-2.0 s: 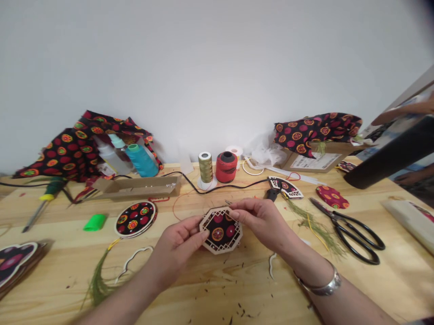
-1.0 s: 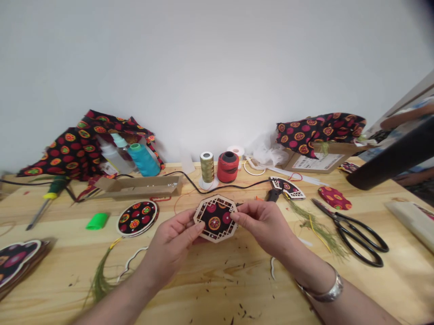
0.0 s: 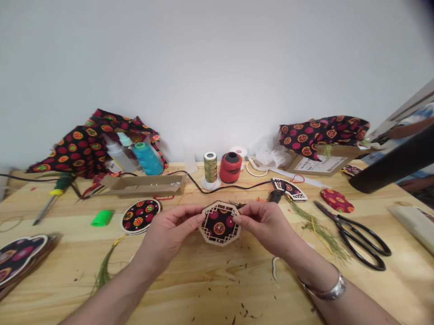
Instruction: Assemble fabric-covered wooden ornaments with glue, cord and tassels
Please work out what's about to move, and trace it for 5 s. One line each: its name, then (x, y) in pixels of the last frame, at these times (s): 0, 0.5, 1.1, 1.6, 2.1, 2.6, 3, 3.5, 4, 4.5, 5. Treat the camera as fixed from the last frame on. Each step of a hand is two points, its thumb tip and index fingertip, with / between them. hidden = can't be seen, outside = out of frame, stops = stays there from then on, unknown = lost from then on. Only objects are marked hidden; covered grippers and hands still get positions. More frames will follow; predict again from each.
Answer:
octagonal fabric-covered wooden ornament: (220, 223) (220, 224) (218, 247) (220, 267) (220, 269) (220, 269) (220, 269) (221, 269) (221, 265) (225, 262) (224, 263)
black-handled scissors: (351, 233) (351, 233) (351, 233) (351, 233) (351, 233) (351, 233) (351, 233) (351, 233) (351, 233) (351, 233) (345, 226)
left hand: (206, 214)/(208, 209) (204, 223)/(207, 220) (192, 258)/(206, 252) (183, 291)/(209, 283) (187, 297)/(204, 286) (187, 298)/(205, 286) (188, 301)/(206, 287) (202, 296)/(214, 283) (226, 282)/(229, 253) (225, 284)/(227, 256) (225, 283)/(227, 256)
right hand: (233, 217)/(235, 225) (235, 220)/(236, 227) (243, 251)/(229, 253) (243, 284)/(234, 276) (242, 287)/(236, 281) (241, 291)/(240, 289) (242, 296)/(242, 294) (240, 299)/(240, 294) (239, 301)/(235, 285) (248, 293)/(234, 271) (363, 244)/(348, 233)

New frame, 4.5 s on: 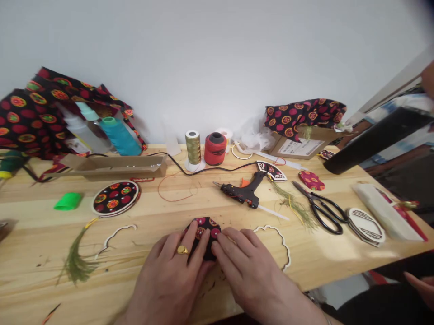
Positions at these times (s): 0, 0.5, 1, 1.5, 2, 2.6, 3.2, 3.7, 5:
black-handled scissors: (318, 206) (314, 201) (316, 203) (334, 195) (252, 246) (244, 245) (247, 244) (259, 240) (258, 233)
round wooden lattice frame with backing disc: (366, 225) (366, 225) (366, 225) (366, 225) (366, 225) (366, 225) (366, 225) (366, 225) (355, 219)
right hand: (226, 261)/(214, 245) (326, 214)/(316, 207) (332, 214)/(327, 215) (319, 200)/(326, 201) (253, 248)/(253, 233) (246, 250)/(257, 254) (248, 247)/(258, 253) (265, 246)/(271, 250) (340, 207)/(360, 214)

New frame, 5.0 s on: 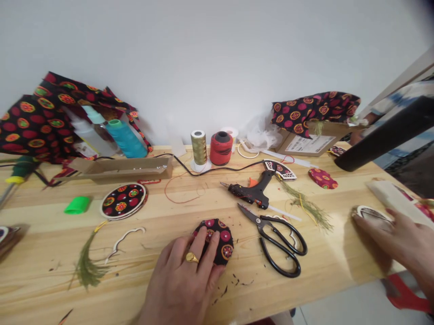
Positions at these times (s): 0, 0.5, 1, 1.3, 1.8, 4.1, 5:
round wooden lattice frame with backing disc: (374, 218) (369, 217) (351, 207) (267, 217) (271, 212) (334, 192) (357, 179)
right hand: (358, 206)/(379, 213) (352, 208)/(370, 208) (330, 209)/(357, 182) (261, 228)/(281, 183) (291, 193)/(260, 193) (327, 195)/(341, 185) (349, 186)/(350, 183)

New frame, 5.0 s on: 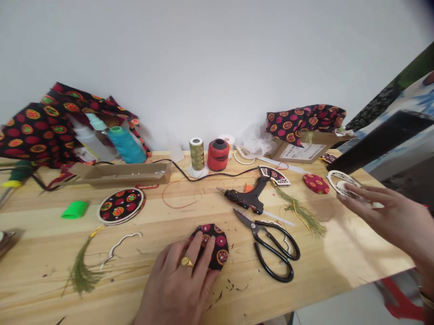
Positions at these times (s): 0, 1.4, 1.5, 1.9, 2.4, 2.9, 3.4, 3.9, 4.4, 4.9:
black-handled scissors: (265, 239) (265, 239) (264, 240) (263, 239) (261, 250) (250, 250) stops
round wooden lattice frame with backing disc: (346, 186) (162, 215) stops
right hand: (338, 193)/(340, 190) (280, 230)/(277, 235) (287, 240)/(282, 238) (281, 251)/(269, 234) (272, 256)/(259, 239) (256, 258)/(254, 252) (250, 256)/(259, 260) (250, 255)/(265, 261) stops

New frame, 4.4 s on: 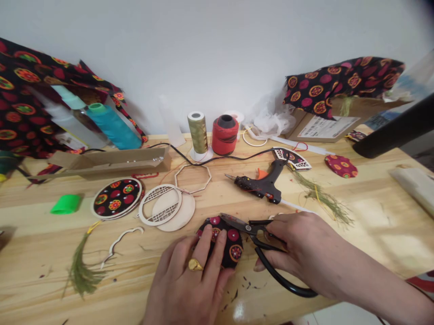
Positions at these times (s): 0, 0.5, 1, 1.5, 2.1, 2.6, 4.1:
black-handled scissors: (262, 241) (263, 241) (263, 235) (272, 245) (272, 248) (271, 248) (280, 247)
right hand: (267, 250)/(286, 256) (265, 248)/(284, 254) (268, 240)/(283, 246) (277, 251)/(286, 255) (274, 256)/(283, 258) (274, 253)/(285, 259) (296, 257)/(281, 244)

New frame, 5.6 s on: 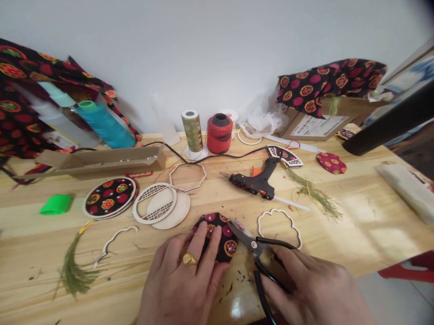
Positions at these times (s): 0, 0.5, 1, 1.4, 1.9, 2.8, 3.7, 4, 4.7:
black-handled scissors: (264, 257) (263, 257) (263, 257) (264, 257) (272, 251) (264, 247) (265, 248) (264, 248) (271, 247)
right hand: (270, 269)/(271, 263) (269, 272)/(273, 269) (269, 271)/(273, 270) (269, 268)/(274, 271) (281, 256)/(284, 256) (270, 256)/(274, 256) (270, 255)/(273, 261) (270, 254)/(274, 263) (282, 253)/(282, 255)

